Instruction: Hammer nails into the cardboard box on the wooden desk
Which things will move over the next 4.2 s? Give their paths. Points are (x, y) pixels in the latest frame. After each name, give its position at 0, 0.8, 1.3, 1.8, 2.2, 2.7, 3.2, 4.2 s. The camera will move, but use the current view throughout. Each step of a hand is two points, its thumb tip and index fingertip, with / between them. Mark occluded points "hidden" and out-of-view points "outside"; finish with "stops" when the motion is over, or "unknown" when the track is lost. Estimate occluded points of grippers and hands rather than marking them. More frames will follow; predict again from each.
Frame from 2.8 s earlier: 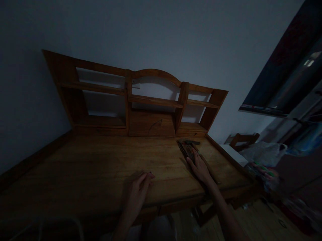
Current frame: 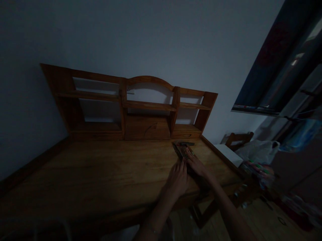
right hand: (186, 160)/(186, 149) (185, 159)/(185, 149) (194, 144)/(198, 132) (182, 149)/(182, 145) (181, 148)/(181, 145) (182, 146)/(183, 147) (184, 142)/(184, 144) (185, 149)/(184, 148)

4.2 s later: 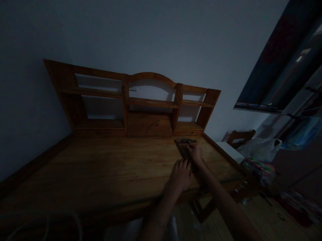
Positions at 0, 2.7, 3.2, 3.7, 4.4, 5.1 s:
brown and red cardboard box: (185, 153) (188, 156) (145, 164) (58, 182) (45, 176) (53, 182)
bunch of small nails: hidden hidden (133, 149) (103, 153) (109, 148) hidden
left hand: (193, 172)/(192, 162) (180, 150)/(180, 154) unknown
right hand: (187, 145)/(187, 144) (184, 144)/(182, 142) (134, 142)/(135, 143) (104, 142)/(105, 143) (108, 144)/(110, 143) (107, 147)/(106, 142)

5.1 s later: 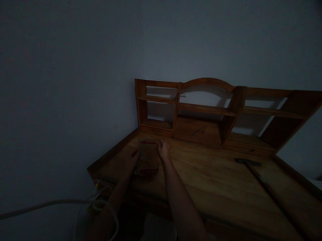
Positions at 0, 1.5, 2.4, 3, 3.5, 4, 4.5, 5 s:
left hand: (140, 151)/(141, 151) (140, 151)/(141, 150) (145, 153)/(144, 153) (144, 152)/(143, 147) stops
right hand: (160, 143)/(159, 139) (159, 145)/(160, 143) (145, 145)/(144, 139) (146, 144)/(145, 138) (146, 147)/(143, 140) (155, 142)/(152, 135) (167, 141)/(169, 136) (163, 144)/(165, 141)

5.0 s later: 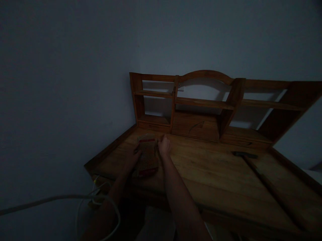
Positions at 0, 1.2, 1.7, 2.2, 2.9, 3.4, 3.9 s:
right hand: (161, 140)/(162, 137) (223, 156)/(225, 156) (190, 144)/(190, 144) (165, 145)/(164, 146) (168, 148)/(165, 147) (168, 145)/(164, 145) (163, 150)/(164, 149)

